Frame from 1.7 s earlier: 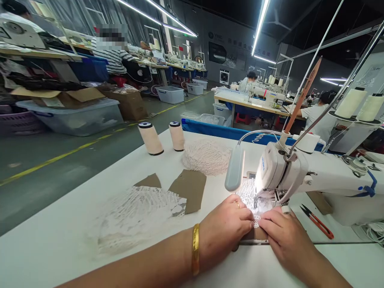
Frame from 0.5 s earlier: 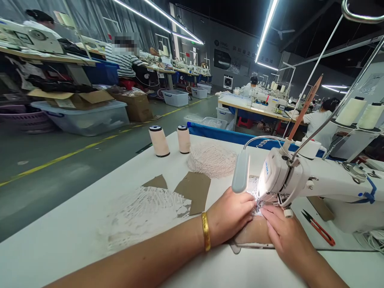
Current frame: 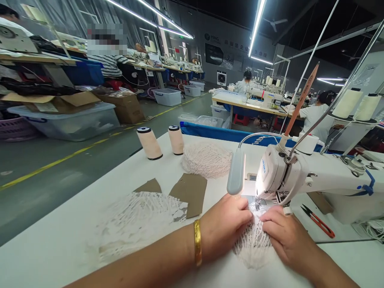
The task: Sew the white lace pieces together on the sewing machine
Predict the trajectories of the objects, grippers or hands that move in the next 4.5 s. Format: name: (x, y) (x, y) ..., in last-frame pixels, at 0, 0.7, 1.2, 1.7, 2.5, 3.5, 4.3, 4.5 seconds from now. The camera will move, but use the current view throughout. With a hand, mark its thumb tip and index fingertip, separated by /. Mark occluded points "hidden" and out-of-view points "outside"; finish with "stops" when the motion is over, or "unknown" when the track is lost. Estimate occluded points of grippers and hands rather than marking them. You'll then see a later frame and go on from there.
white lace piece: (253, 238) (259, 236) (259, 223) (257, 209) (252, 193) (231, 245) (241, 246) (243, 245)
left hand: (247, 218)/(246, 226) (252, 225)/(252, 230) (250, 221)/(255, 229) (251, 231)/(250, 243) (253, 208)/(252, 215) (232, 220)/(235, 223) (253, 226)/(252, 228) (256, 224)/(254, 230)
right hand: (272, 230)/(261, 237) (277, 227)/(264, 228) (277, 226)/(260, 222) (273, 233)/(259, 234) (275, 220)/(259, 206) (255, 240)/(247, 247) (260, 227)/(258, 223) (260, 224)/(258, 224)

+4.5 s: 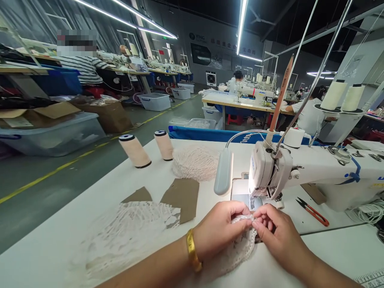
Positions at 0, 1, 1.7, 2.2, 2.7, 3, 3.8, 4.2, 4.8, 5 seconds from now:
white lace piece: (239, 244) (246, 236) (249, 236) (248, 233) (250, 225) (248, 213) (249, 207) (248, 211) (245, 202) (246, 203)
left hand: (251, 221)/(249, 228) (247, 214)/(246, 215) (250, 217)/(252, 222) (250, 216)/(250, 222) (250, 224)/(247, 223) (248, 239)/(244, 242) (242, 209)/(244, 221) (248, 235)/(245, 246) (247, 226)/(247, 235) (245, 227)/(246, 239)
right hand: (255, 222)/(254, 222) (259, 214)/(260, 221) (264, 215)/(253, 216) (264, 215)/(254, 213) (265, 215)/(254, 209) (259, 225)/(252, 220) (259, 210)/(261, 224) (262, 227)/(255, 231) (264, 221)/(253, 220) (266, 222)/(254, 225)

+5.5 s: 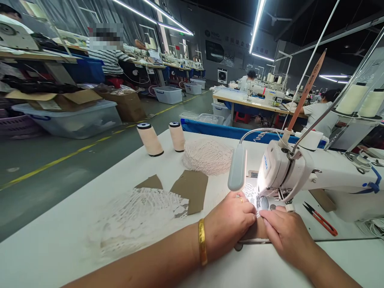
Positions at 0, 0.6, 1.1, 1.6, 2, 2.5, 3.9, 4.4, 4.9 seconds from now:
white lace piece: (251, 197) (254, 190) (267, 219) (264, 215) (264, 216) (265, 212) (255, 183) (233, 171) (207, 156)
left hand: (251, 219)/(253, 228) (254, 207)/(252, 213) (245, 212)/(246, 219) (253, 224)/(256, 231) (251, 227)/(257, 230) (252, 227)/(256, 232) (262, 189)/(254, 187) unknown
right hand: (271, 219)/(260, 219) (269, 216)/(258, 214) (278, 210)/(279, 218) (270, 228)/(261, 231) (269, 227)/(258, 226) (272, 224)/(259, 222) (272, 210)/(262, 206) (271, 216)/(265, 217) (270, 218)/(265, 224)

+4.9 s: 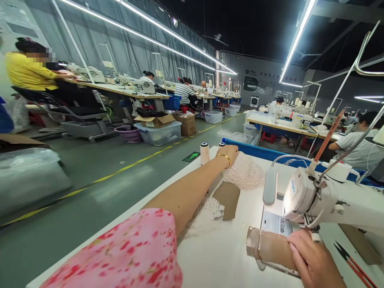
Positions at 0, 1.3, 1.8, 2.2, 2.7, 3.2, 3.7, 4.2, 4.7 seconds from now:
white lace piece: (204, 214) (277, 284) (279, 278) (279, 276) (283, 280) (283, 282) outside (278, 279) (280, 273)
left hand: (245, 153)/(242, 149) (270, 239)/(273, 236) (277, 249)/(271, 245) (281, 246)/(274, 253) (283, 248)/(279, 255) (283, 250)/(281, 249) (295, 266)/(283, 276) (280, 244)/(278, 254) (281, 243)/(278, 251)
right hand: (294, 245)/(289, 250) (294, 248)/(285, 246) (286, 253)/(286, 250) (286, 252)/(286, 246) (288, 248)/(289, 256) (291, 250)/(290, 258) (293, 265)/(295, 278) (287, 238)/(286, 244) (291, 246)/(285, 253)

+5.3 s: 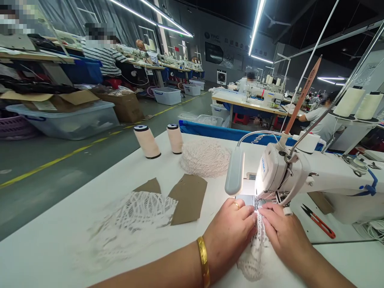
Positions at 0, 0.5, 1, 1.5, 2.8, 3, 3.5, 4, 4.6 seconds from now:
white lace piece: (255, 244) (257, 235) (259, 216) (261, 213) (258, 213) (258, 208) (258, 207) (255, 206) (254, 201)
left hand: (253, 224)/(254, 227) (252, 253)/(252, 235) (248, 219)/(253, 223) (255, 226)/(253, 231) (256, 228)/(256, 239) (253, 222)/(254, 232) (259, 221)/(251, 233) (250, 229)/(252, 239) (250, 226)/(253, 231)
right hand: (268, 218)/(257, 216) (265, 231)/(259, 220) (269, 219)/(265, 224) (274, 214)/(270, 222) (262, 230)/(269, 242) (264, 222)/(268, 234) (270, 221)/(260, 225) (272, 232)/(259, 236) (274, 228)/(258, 228)

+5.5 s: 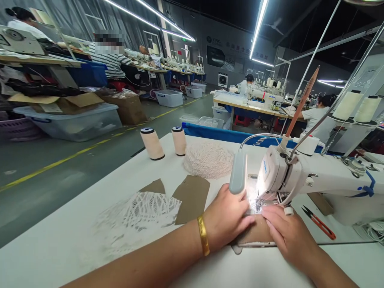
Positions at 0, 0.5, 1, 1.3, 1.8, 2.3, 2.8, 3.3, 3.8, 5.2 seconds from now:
white lace piece: (253, 198) (258, 242) (260, 236) (259, 227) (259, 215) (257, 205) (254, 195) (253, 192) (235, 244) (250, 259)
left hand: (253, 220)/(244, 218) (249, 227)/(246, 235) (255, 228)/(251, 237) (254, 219)/(253, 225) (253, 240)/(251, 253) (252, 226)/(253, 234) (253, 212)/(254, 217) (249, 221)/(249, 208) (237, 212)/(233, 214) unknown
right hand: (273, 222)/(259, 215) (277, 229)/(268, 238) (277, 228)/(265, 230) (280, 224)/(265, 222) (272, 241)/(260, 245) (275, 228)/(259, 225) (275, 220)/(260, 206) (272, 223)/(256, 216) (257, 261)/(241, 260) (265, 229)/(266, 240)

